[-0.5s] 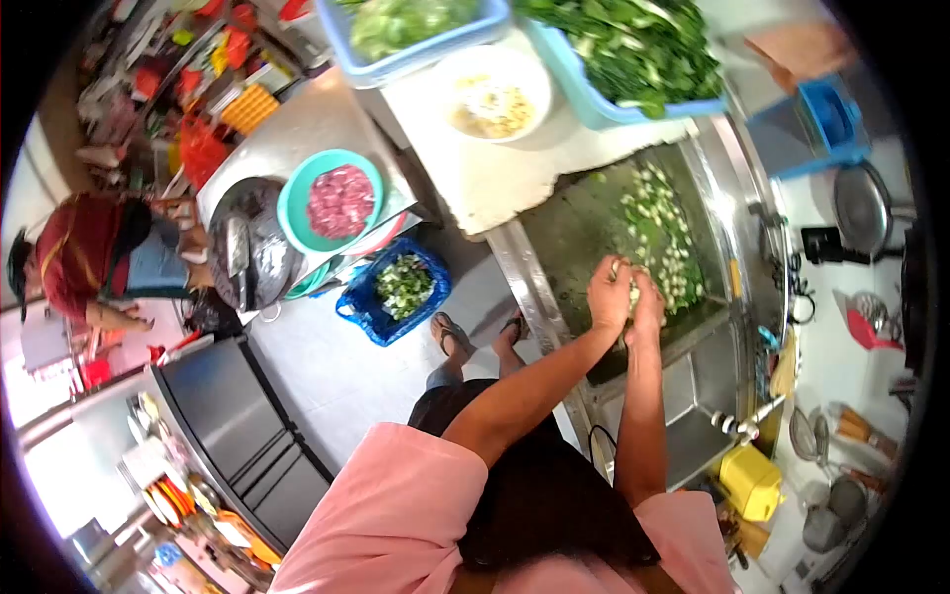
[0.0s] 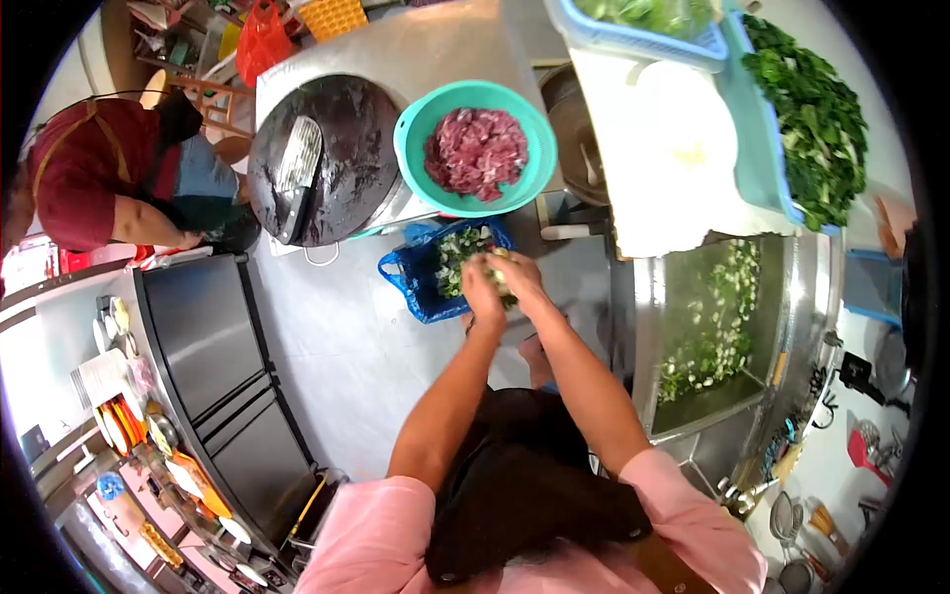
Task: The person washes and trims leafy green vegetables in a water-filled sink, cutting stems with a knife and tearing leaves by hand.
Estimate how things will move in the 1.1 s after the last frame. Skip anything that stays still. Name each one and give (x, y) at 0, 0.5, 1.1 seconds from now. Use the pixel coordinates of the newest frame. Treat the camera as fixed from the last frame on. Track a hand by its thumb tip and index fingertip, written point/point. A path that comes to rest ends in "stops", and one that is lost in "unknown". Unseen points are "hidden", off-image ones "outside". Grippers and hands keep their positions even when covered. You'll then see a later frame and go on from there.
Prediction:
left hand: (475, 259)/(485, 253) (422, 275)/(440, 273) (691, 348)/(684, 343)
right hand: (489, 256)/(493, 256) (516, 267)/(506, 262) (662, 340)/(660, 339)

